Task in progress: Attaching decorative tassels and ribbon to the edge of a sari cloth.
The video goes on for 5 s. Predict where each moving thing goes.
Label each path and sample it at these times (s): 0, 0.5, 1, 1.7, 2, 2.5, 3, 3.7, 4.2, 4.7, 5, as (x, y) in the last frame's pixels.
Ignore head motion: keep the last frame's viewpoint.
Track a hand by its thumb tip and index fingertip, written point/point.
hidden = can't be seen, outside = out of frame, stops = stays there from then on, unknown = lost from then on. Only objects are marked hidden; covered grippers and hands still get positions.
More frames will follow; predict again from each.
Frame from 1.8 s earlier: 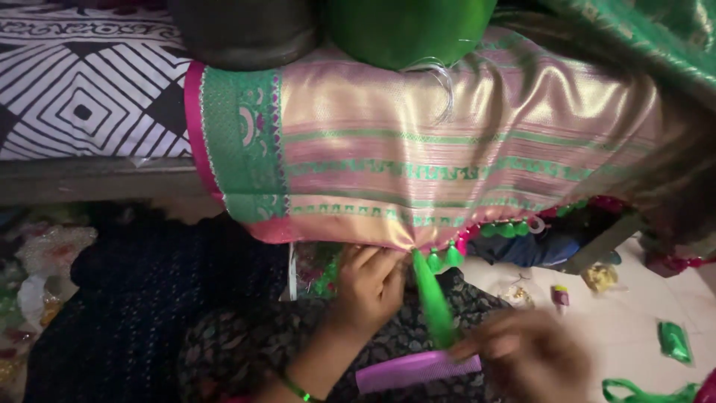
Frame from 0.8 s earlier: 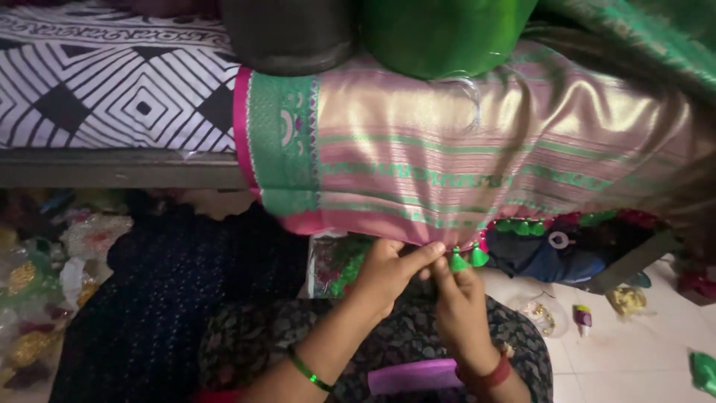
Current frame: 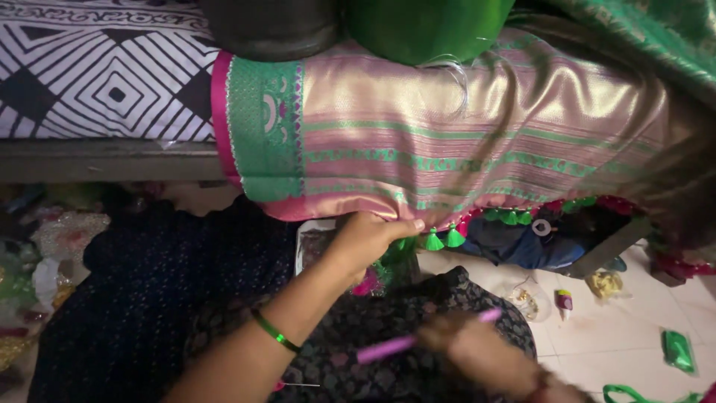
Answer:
pink plastic comb: (427, 336) (491, 255) (474, 288) (384, 382) (390, 353) stops
green tassel thread bundle: (406, 256) (403, 238) (401, 254) (403, 254) (403, 253) (410, 262) (402, 258) (410, 262) (403, 253) (412, 262) (411, 260)
thin silver tying thread: hidden hidden hidden hidden hidden hidden hidden (416, 295) (420, 224) (399, 271) (394, 274)
left hand: (417, 223)/(420, 220) (413, 223)/(415, 229) (413, 220)/(416, 229) (407, 238)/(412, 246) (396, 249)/(408, 254) (410, 243)/(415, 252) (414, 236)/(413, 230) (419, 240)/(431, 241) (397, 229)/(404, 229) (414, 236)/(419, 244) (410, 236)/(414, 243)
right hand: (445, 347)/(421, 332) (475, 273)/(449, 247) (464, 295)/(442, 274) (418, 366)/(416, 352) (414, 228)/(403, 235) (421, 250)/(407, 256) (501, 172)/(509, 161) (431, 291)/(424, 280) (678, 258)/(670, 255) (418, 286)/(424, 268) (418, 288)/(434, 272)

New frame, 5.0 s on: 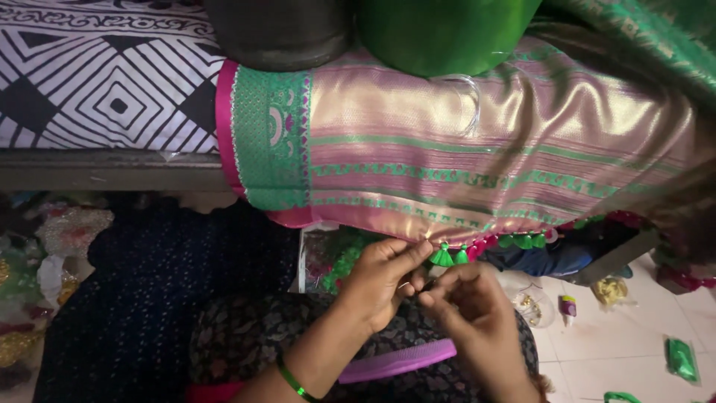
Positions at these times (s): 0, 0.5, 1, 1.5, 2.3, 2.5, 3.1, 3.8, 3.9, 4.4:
thin silver tying thread: (407, 285) (447, 292) (445, 258) (439, 255) (431, 251) (430, 250) (425, 249) (426, 245) stops
left hand: (425, 247)/(429, 254) (430, 248)/(433, 260) (447, 265)/(451, 258) (422, 257)/(424, 251) (419, 250)/(422, 247) (420, 254)/(423, 251) (413, 254)/(414, 253) (404, 258)/(409, 245) (408, 259)/(408, 243) (423, 250)/(419, 245)
right hand: (431, 301)/(448, 285) (490, 314)/(489, 288) (473, 257)/(461, 241) (428, 256)/(404, 243) (427, 257)/(430, 238) (445, 261)/(444, 247) (459, 282)/(445, 269) (422, 226)/(416, 217) (424, 239)/(413, 222) (439, 242)/(438, 242)

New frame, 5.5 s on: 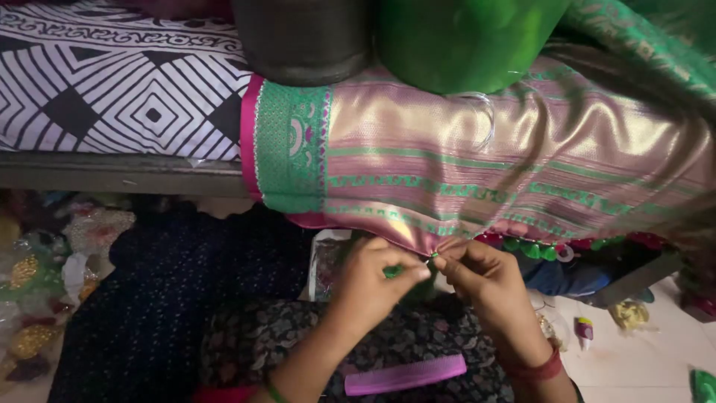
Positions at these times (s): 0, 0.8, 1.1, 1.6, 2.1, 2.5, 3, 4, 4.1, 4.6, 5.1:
green tassel thread bundle: (423, 282) (428, 283) (424, 283) (428, 288) (429, 284) (438, 286) (435, 268) (431, 276) (430, 275) (433, 272) (436, 283)
left hand: (425, 275)/(415, 267) (433, 271)/(433, 263) (441, 280)/(439, 269) (433, 272)/(428, 268) (427, 273)/(428, 267) (432, 289)/(432, 284) (438, 284)/(436, 269) (421, 258)/(414, 253) (420, 257)/(413, 254) (419, 254)/(417, 258) (444, 269)/(443, 259)
right hand: (441, 264)/(438, 261) (453, 275)/(453, 269) (459, 281)/(449, 267) (447, 277)/(443, 258) (447, 278)/(440, 260) (462, 251)/(459, 245) (453, 277)/(453, 270) (458, 273)/(449, 259) (458, 273)/(444, 255) (466, 273)/(450, 257) (470, 267)/(460, 253)

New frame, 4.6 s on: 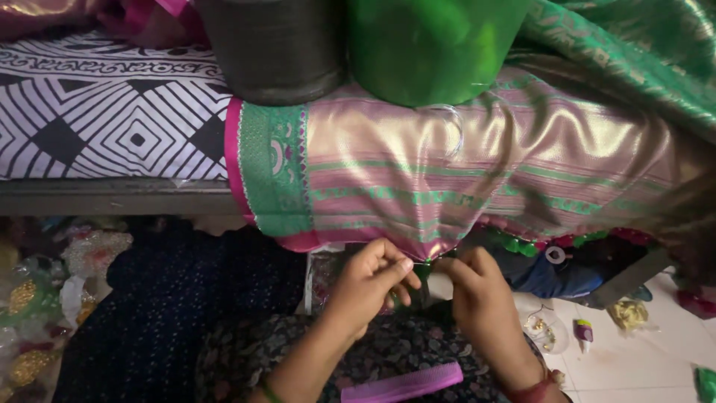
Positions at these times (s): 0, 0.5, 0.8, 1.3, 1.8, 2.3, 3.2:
thin silver tying thread: (422, 264) (428, 268) (409, 243) (425, 258) (432, 273) (433, 276) (430, 287)
left hand: (408, 263)/(405, 267) (429, 276)/(428, 266) (419, 270)/(415, 267) (421, 276)/(417, 268) (427, 281)/(421, 275) (426, 289)/(424, 282) (423, 290)/(417, 287)
right hand: (454, 280)/(437, 265) (454, 274)/(443, 260) (437, 270)/(435, 244) (440, 280)/(428, 259) (450, 287)/(448, 274) (446, 290)/(437, 278) (441, 303)/(440, 296)

